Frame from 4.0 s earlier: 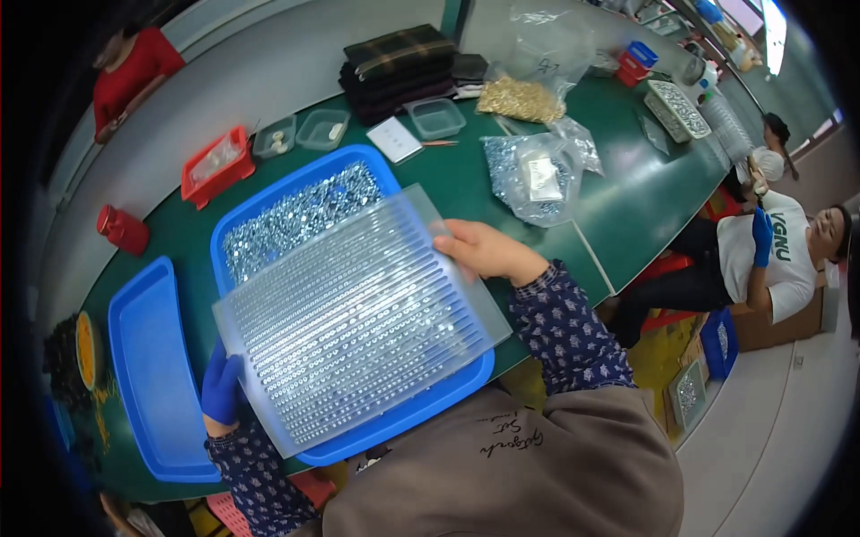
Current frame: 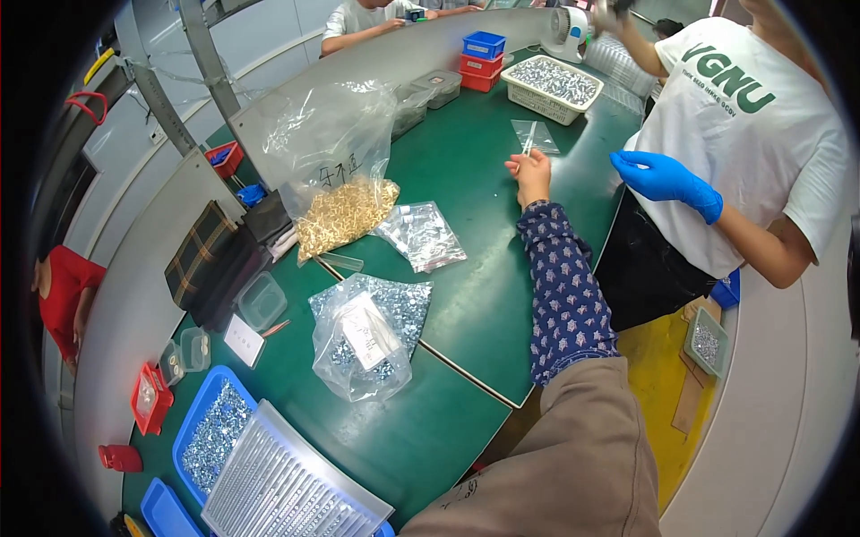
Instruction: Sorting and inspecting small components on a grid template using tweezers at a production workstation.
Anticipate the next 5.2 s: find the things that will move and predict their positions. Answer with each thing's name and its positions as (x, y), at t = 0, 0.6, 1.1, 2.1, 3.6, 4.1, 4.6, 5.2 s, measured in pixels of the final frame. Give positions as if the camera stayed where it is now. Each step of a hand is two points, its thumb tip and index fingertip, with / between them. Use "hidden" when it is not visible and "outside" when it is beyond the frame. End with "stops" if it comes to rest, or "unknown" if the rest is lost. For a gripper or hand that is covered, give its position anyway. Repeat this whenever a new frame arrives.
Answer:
metal tweezers: (528, 142) (520, 171) (384, 418) (381, 414) (394, 423) stops
left hand: (210, 525)/(223, 514) (213, 523)/(219, 506) (221, 532)/(217, 513) (220, 524)/(221, 507) (222, 518)/(224, 500) (218, 506)/(226, 498) (203, 510)/(206, 495) (208, 511)/(211, 497)
right hand: (525, 154)/(525, 151) (519, 183)/(513, 190) (411, 429)/(405, 416) (407, 419)/(400, 398) (464, 390)/(461, 364) (474, 375)/(476, 347) (437, 411)/(441, 385) (430, 418)/(434, 392)

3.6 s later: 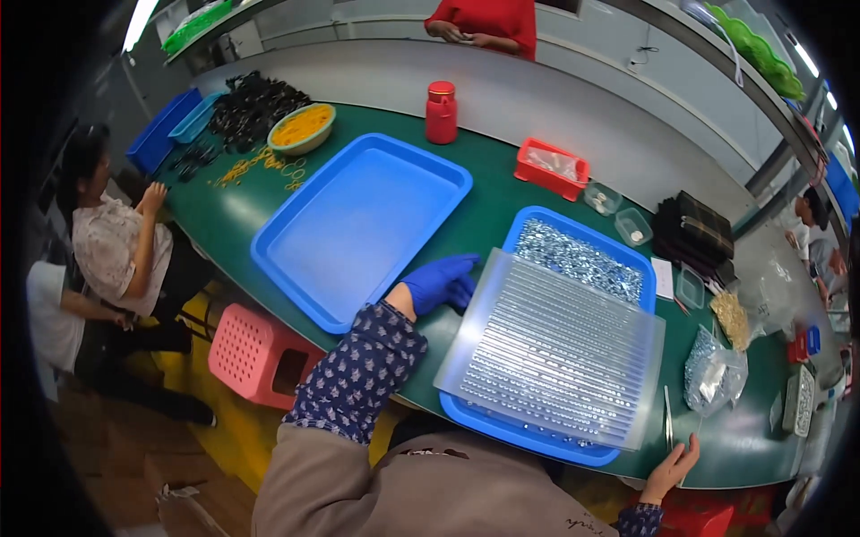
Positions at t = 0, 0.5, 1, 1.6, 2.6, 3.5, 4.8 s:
left hand: (469, 264)/(481, 262) (489, 260)/(495, 268) (456, 234)/(468, 235) (456, 240)/(466, 241) (460, 242)/(471, 248) (434, 227)/(440, 211) (730, 436)/(741, 414)
right hand: (682, 447)/(694, 437) (688, 447)/(701, 439) (683, 438)/(698, 431) (675, 436)/(691, 430) (681, 442)/(695, 433) (684, 448)/(701, 441) (802, 368)/(810, 361)

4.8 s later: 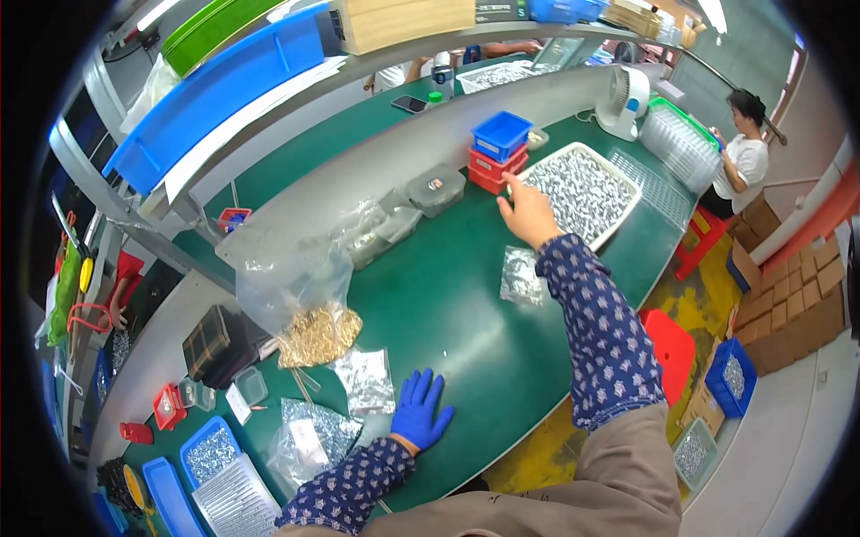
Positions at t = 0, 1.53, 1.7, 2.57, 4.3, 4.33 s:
small blue plastic bin: (501, 136) (447, 499) outside (158, 476) (186, 485) (186, 485)
left hand: (447, 409)/(435, 379) outside/(169, 523) outside outside/(221, 536) (183, 506)/(185, 493) (183, 506)/(185, 493)
right hand: (499, 201)/(504, 176) (465, 519)/(471, 512) outside (165, 483)/(162, 472) (198, 395)/(194, 382) (199, 400)/(195, 387)

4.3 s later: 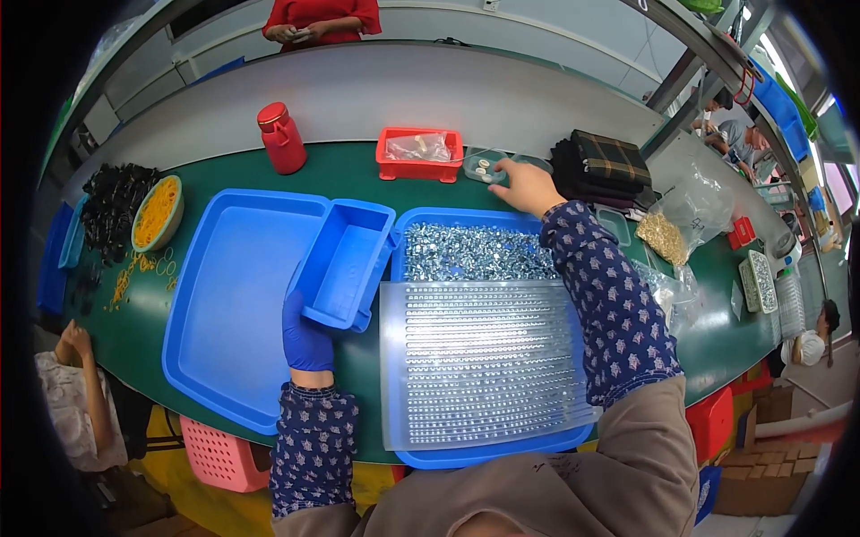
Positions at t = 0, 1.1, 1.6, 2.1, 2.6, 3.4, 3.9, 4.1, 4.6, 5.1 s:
small blue plastic bin: (347, 263) (354, 263) (350, 262) (345, 262) (366, 282) (513, 182) (508, 183) (509, 187) stops
small clear tub with several white discs: (484, 165) (488, 161) (488, 161) (446, 161) stops
small clear tub with a white piece: (531, 180) (531, 180) (531, 170) (483, 163) (486, 156) stops
right hand: (497, 186)/(503, 170) (439, 171)/(446, 170) (530, 182)/(534, 179) (495, 174)/(493, 173) (444, 305)/(415, 265) (542, 192)/(541, 186) (534, 199)/(533, 192) (529, 212)/(532, 204) (561, 213)/(558, 198) (641, 462)/(637, 454)

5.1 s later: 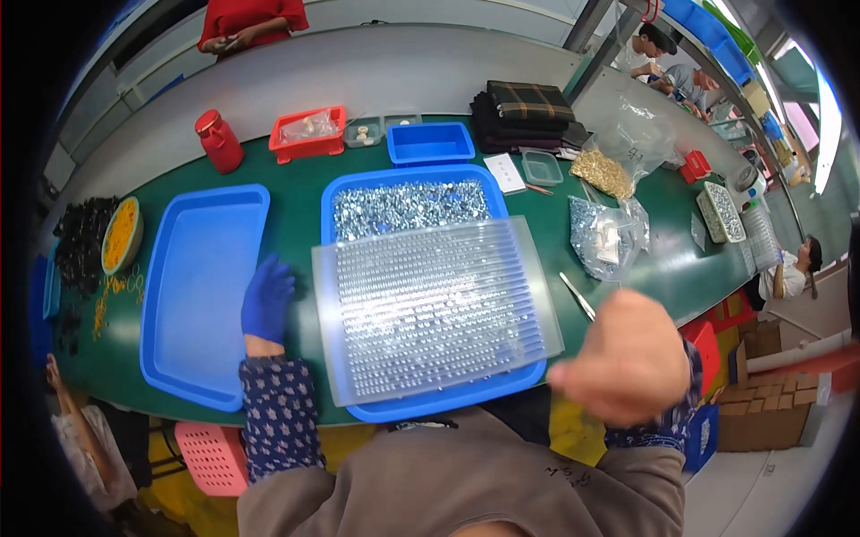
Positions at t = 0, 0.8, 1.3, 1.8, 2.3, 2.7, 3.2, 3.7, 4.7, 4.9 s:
left hand: (263, 269)/(276, 256) (289, 364)/(278, 349) (294, 360)/(283, 347) (287, 365)/(281, 348) (295, 395)/(285, 375) (293, 372)/(286, 355) (301, 380)/(295, 362) (300, 379)/(296, 362) (290, 381)/(284, 362) (291, 378)/(287, 360)
right hand: (577, 380)/(567, 370) (522, 465)/(510, 462) (424, 430)/(426, 423) (416, 417)/(419, 414) (408, 348)/(405, 344) (426, 391)/(421, 380) (442, 389)/(433, 382) (480, 410)/(472, 398) (574, 334)/(567, 329) (572, 339)/(567, 331)

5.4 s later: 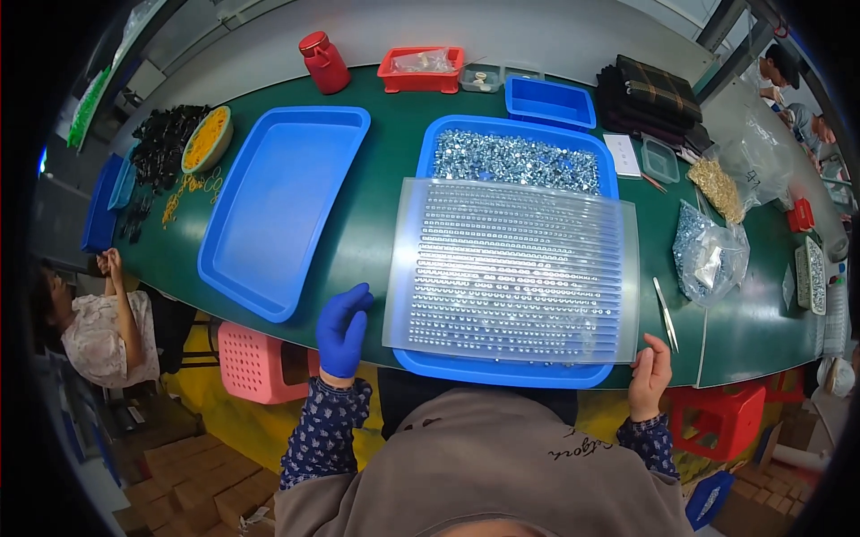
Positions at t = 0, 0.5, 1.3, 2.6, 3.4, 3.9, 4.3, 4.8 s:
translucent grooved grid template: (513, 270) (513, 270) (523, 280) (521, 278) (703, 314) (746, 385) (732, 379) (732, 372)
left hand: (361, 316)/(362, 291) (361, 318)/(362, 288) (386, 300)/(387, 274) (372, 299)/(372, 268) (331, 308)/(350, 260) (324, 295)/(338, 267) (330, 291)/(340, 265) (326, 289)/(333, 268)
right hand: (648, 349)/(646, 336) (649, 352)/(646, 340) (631, 336)/(635, 320) (665, 363)/(667, 326) (708, 416)/(698, 400) (705, 425)/(709, 410) (689, 413)/(689, 401) (647, 432)/(639, 425)

